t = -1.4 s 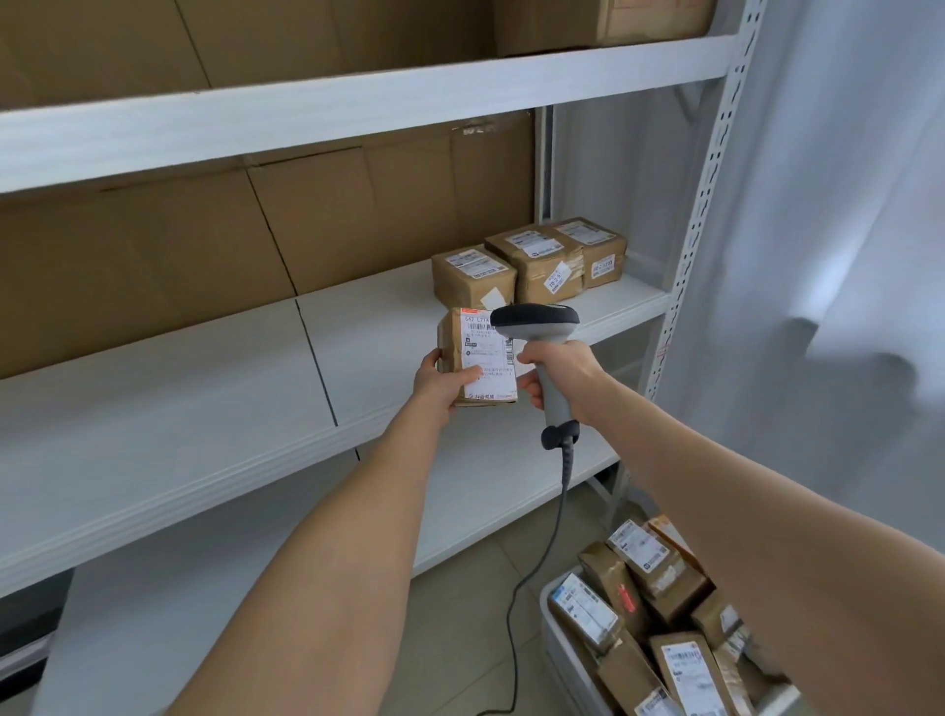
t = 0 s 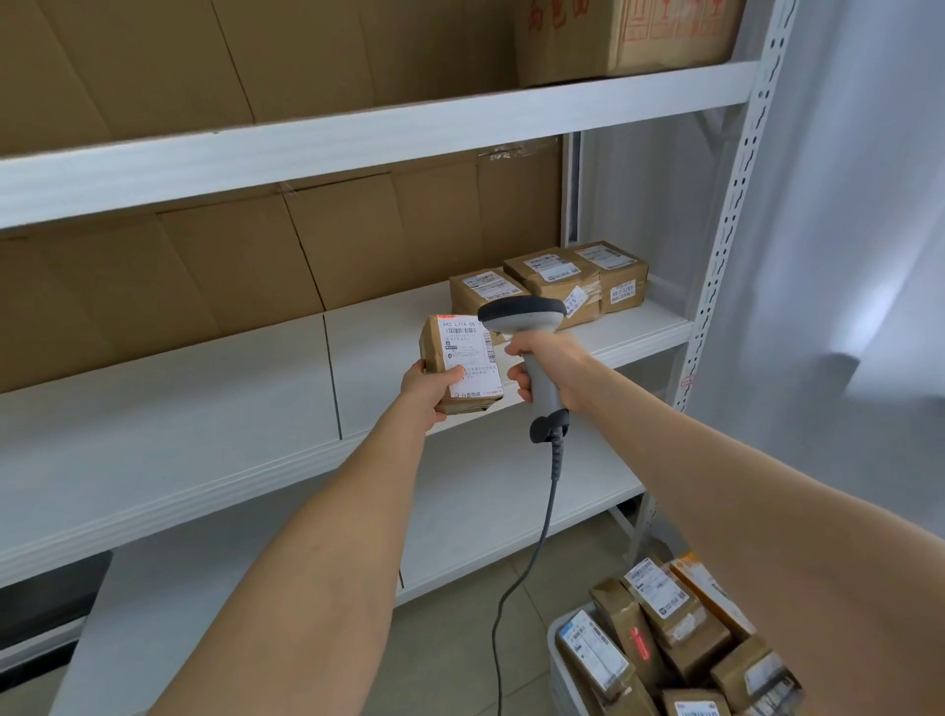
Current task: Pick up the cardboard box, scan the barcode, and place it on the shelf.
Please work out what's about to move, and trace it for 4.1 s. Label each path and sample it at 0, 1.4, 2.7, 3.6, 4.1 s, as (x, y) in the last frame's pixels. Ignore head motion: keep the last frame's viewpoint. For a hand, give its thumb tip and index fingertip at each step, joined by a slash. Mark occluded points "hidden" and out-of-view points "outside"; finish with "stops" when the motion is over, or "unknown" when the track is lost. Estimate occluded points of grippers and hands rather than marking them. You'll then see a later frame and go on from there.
gray corded barcode scanner: (533, 347) (500, 293) outside outside (909, 645)
small cardboard box with red-cornered label: (462, 362) (444, 317) stops
left hand: (463, 373)/(440, 365) (440, 308)/(438, 316) (828, 552)/(814, 544) (886, 601)/(853, 590) (850, 643)/(832, 639)
right hand: (508, 353)/(515, 356) (486, 300)/(491, 297) outside outside (884, 636)/(890, 640)

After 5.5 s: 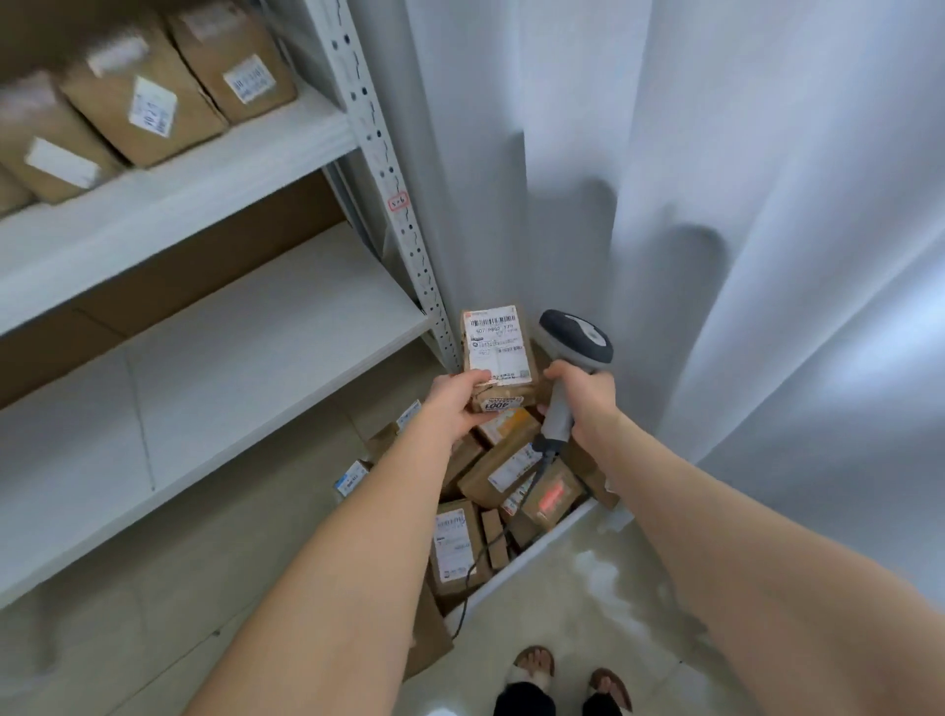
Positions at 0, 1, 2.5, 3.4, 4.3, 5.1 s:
gray corded barcode scanner: (569, 369) (441, 359) (38, 360) outside outside outside
small worn cardboard box with 4001 sticker: (498, 356) (363, 325) (22, 308) outside outside outside
left hand: (493, 380)/(483, 376) (358, 363)/(341, 348) (27, 360)/(41, 338) outside outside outside
right hand: (549, 376)/(565, 372) (414, 365)/(419, 373) (2, 367)/(6, 377) outside outside outside

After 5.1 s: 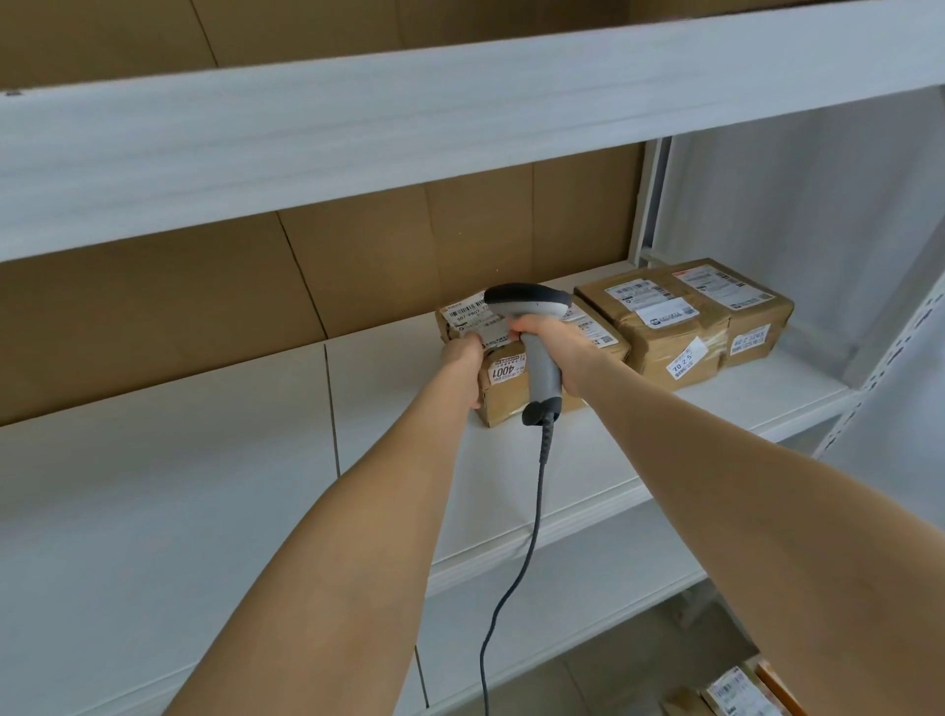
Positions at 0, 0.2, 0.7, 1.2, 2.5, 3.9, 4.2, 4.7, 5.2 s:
gray corded barcode scanner: (536, 337) (533, 339) (560, 349) (594, 430) outside outside outside outside outside
small worn cardboard box with 4001 sticker: (480, 332) (480, 334) (498, 347) stops
left hand: (481, 337)/(492, 345) (480, 339)/(494, 350) (480, 354)/(494, 380) (459, 402)/(452, 407) outside outside outside outside outside
right hand: (503, 330)/(521, 336) (502, 332)/(515, 342) (529, 339)/(549, 348) (563, 418)/(570, 432) outside outside outside outside outside

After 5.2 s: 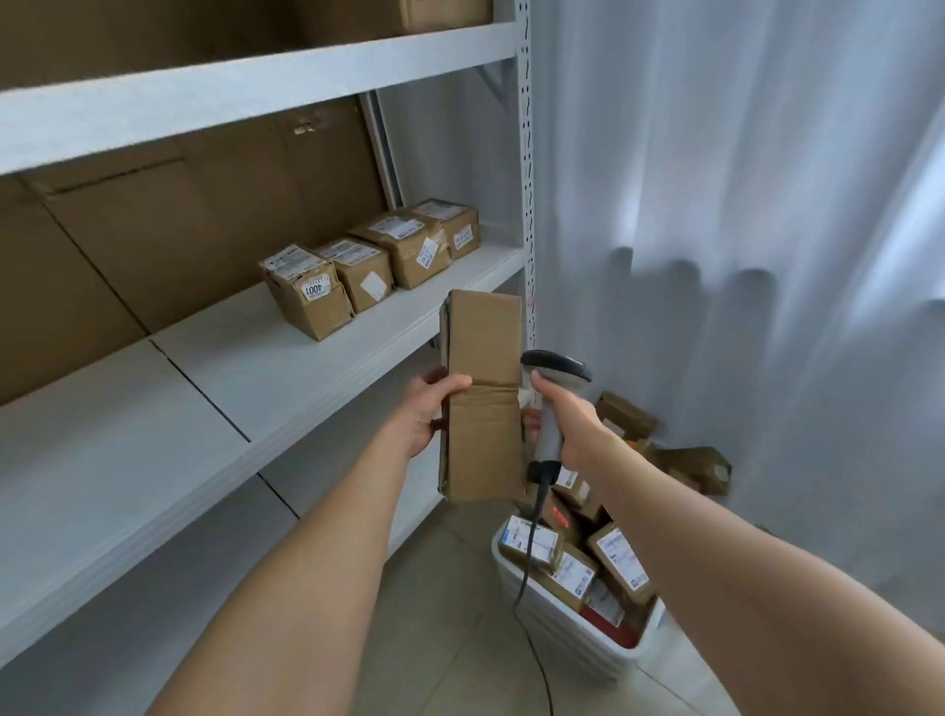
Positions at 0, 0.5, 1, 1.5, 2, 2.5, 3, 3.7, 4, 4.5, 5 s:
gray corded barcode scanner: (552, 402) (561, 375) (558, 359) (556, 362) (552, 359) (532, 350) (531, 328) (525, 312) (514, 312) (419, 319) (289, 312)
long cardboard box with 3003 sticker: (483, 396) (495, 339) (500, 349) (497, 353) (493, 335) (462, 319) (455, 301) (445, 292) (430, 295) (297, 297) (163, 292)
left hand: (472, 379)/(465, 370) (475, 382)/(481, 314) (490, 320)/(491, 344) (487, 374)/(481, 372) (495, 378)/(473, 367) (475, 365)/(442, 349) (468, 347)/(429, 333) (456, 337)/(414, 326) (443, 338)/(399, 329) (328, 333)/(285, 336) (206, 313)/(182, 330)
right hand: (525, 372)/(536, 393) (539, 333)/(525, 353) (535, 336)/(530, 350) (530, 341)/(530, 353) (528, 347)/(531, 350) (510, 352)/(513, 356) (509, 334)/(512, 337) (504, 318)/(509, 320) (491, 319)/(496, 322) (393, 325)/(399, 327) (270, 321)/(274, 322)

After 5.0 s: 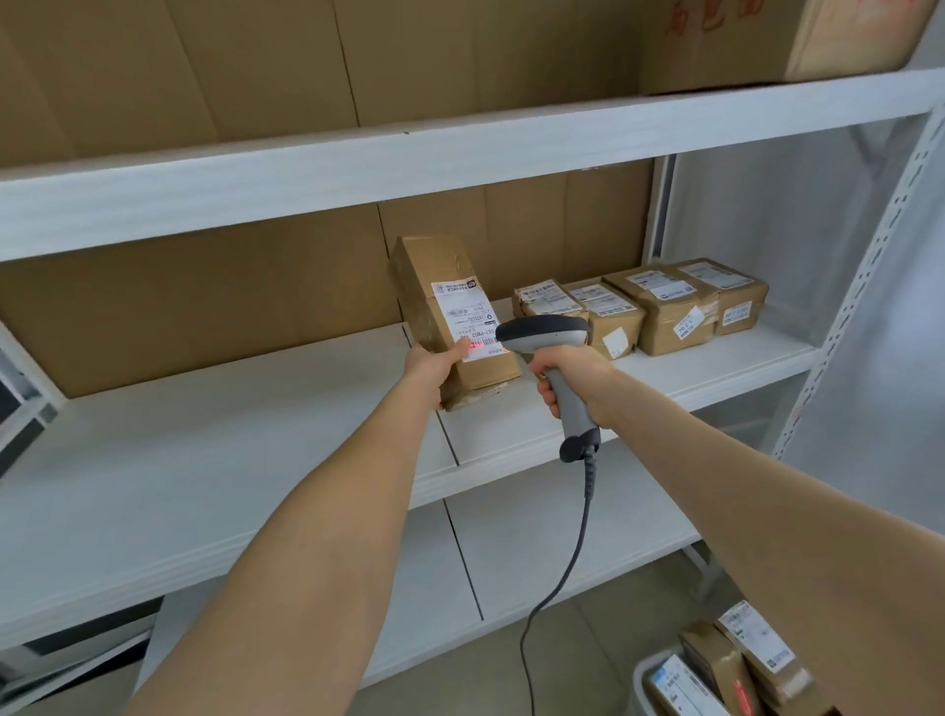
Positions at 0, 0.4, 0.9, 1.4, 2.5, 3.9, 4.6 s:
gray corded barcode scanner: (554, 369) (537, 352) (560, 342) (606, 353) outside outside outside
long cardboard box with 3003 sticker: (453, 317) (462, 323) (485, 353) (496, 364) stops
flat wide cardboard box with blue-marked label: outside outside outside outside outside outside (887, 648)
left hand: (473, 339)/(445, 344) (473, 333)/(448, 339) (490, 340)/(484, 360) (499, 351)/(488, 352) outside/(942, 538) outside/(894, 696) (933, 658)/(896, 633)
right hand: (532, 372)/(536, 375) (516, 356)/(519, 357) (538, 341)/(543, 346) (581, 345)/(587, 354) outside outside outside

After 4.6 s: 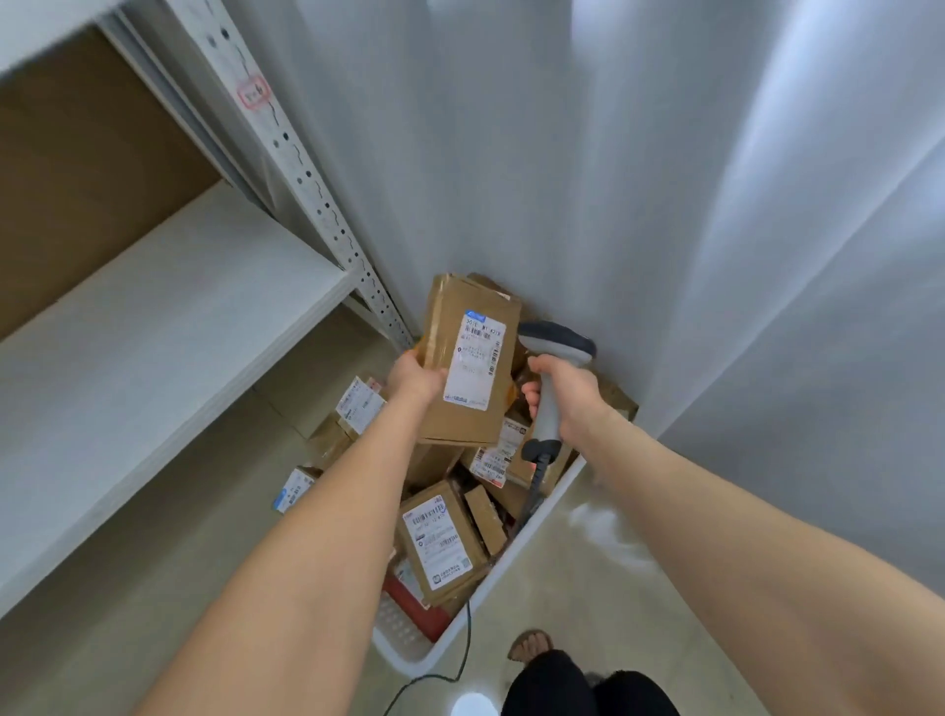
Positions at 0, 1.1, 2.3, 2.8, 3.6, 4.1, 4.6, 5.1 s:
gray corded barcode scanner: (551, 376) hidden hidden hidden outside outside outside outside
flat wide cardboard box with blue-marked label: (470, 360) hidden hidden hidden outside outside outside outside
left hand: (444, 368)/(427, 355) outside unknown

